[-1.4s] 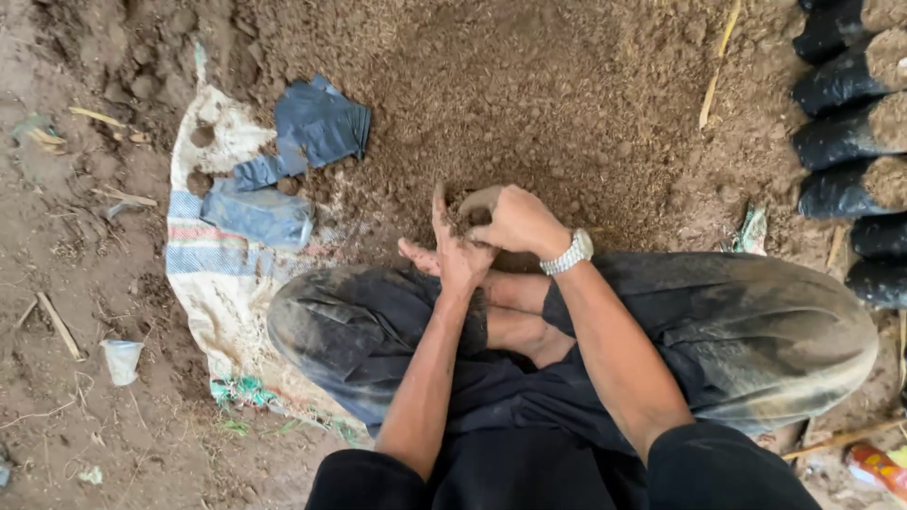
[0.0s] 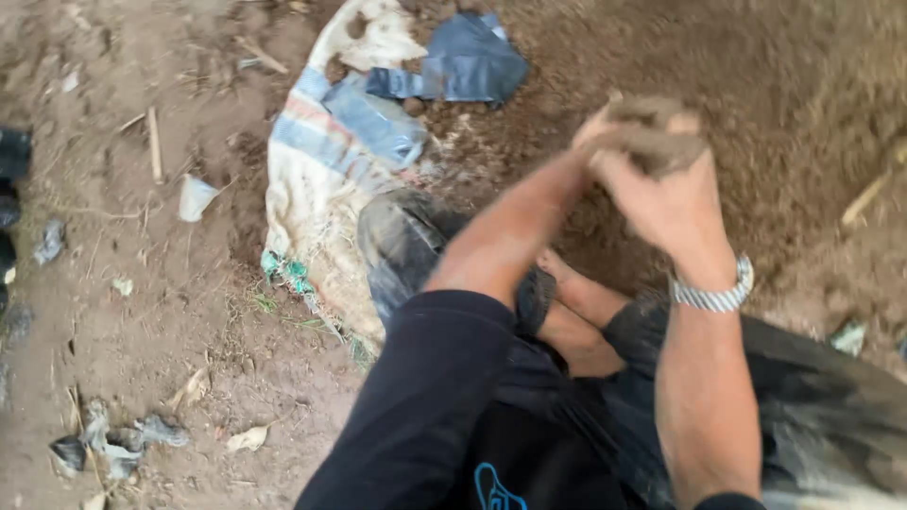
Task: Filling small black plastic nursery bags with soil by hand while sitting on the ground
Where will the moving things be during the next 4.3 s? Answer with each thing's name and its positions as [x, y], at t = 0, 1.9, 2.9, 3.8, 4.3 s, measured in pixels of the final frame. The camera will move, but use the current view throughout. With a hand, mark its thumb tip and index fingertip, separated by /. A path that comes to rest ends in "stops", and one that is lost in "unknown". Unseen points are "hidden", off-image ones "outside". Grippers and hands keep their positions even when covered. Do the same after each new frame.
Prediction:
small black nursery bag with soil: hidden hidden [581, 143] [560, 112] [561, 149]
left hand: [603, 117]/[599, 106] [628, 137]/[628, 133] [574, 174]/[584, 130] [562, 135]/[568, 93] [555, 175]/[564, 133]
right hand: [602, 160]/[588, 154] [656, 136]/[508, 196] [568, 240]/[567, 245] [539, 151]/[565, 104] [589, 262]/[579, 231]

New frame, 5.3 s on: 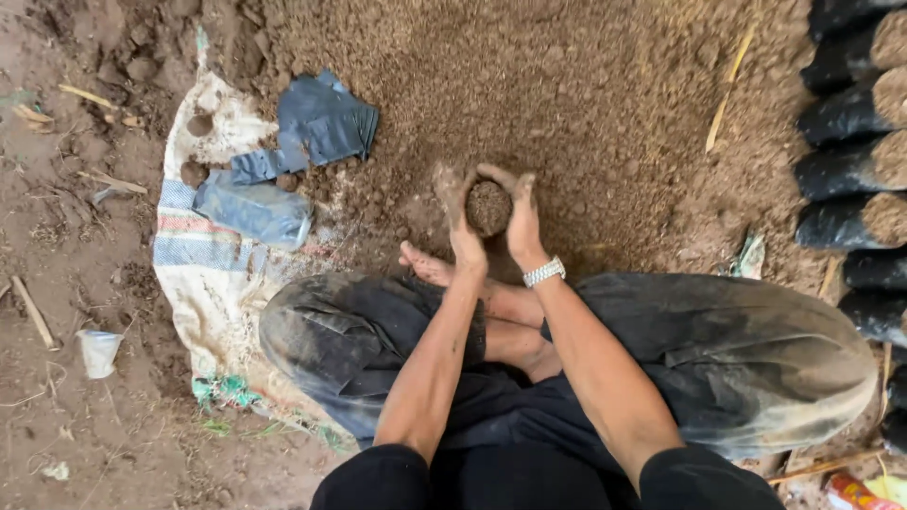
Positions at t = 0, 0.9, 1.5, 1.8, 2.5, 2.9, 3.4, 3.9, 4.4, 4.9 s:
small black nursery bag with soil: [488, 208] [489, 216] [475, 208] [475, 208] [470, 213] [468, 216] [471, 217] [475, 219] stops
left hand: [458, 191]/[475, 165] [513, 233]/[478, 177] [488, 241]/[452, 195] [471, 237]/[461, 238] [522, 234]/[482, 175] [507, 234]/[432, 184] [513, 233]/[438, 184] [487, 195]/[471, 196] [468, 209]/[447, 227] [468, 215]/[446, 242]
right hand: [539, 169]/[484, 161] [531, 172]/[474, 180] [579, 59]/[609, 47] [539, 126]/[599, 121] [572, 88]/[533, 98] [499, 150]/[496, 136] [462, 210]/[458, 206] [499, 182]/[491, 175] [499, 184]/[508, 193] [488, 210]/[504, 223]

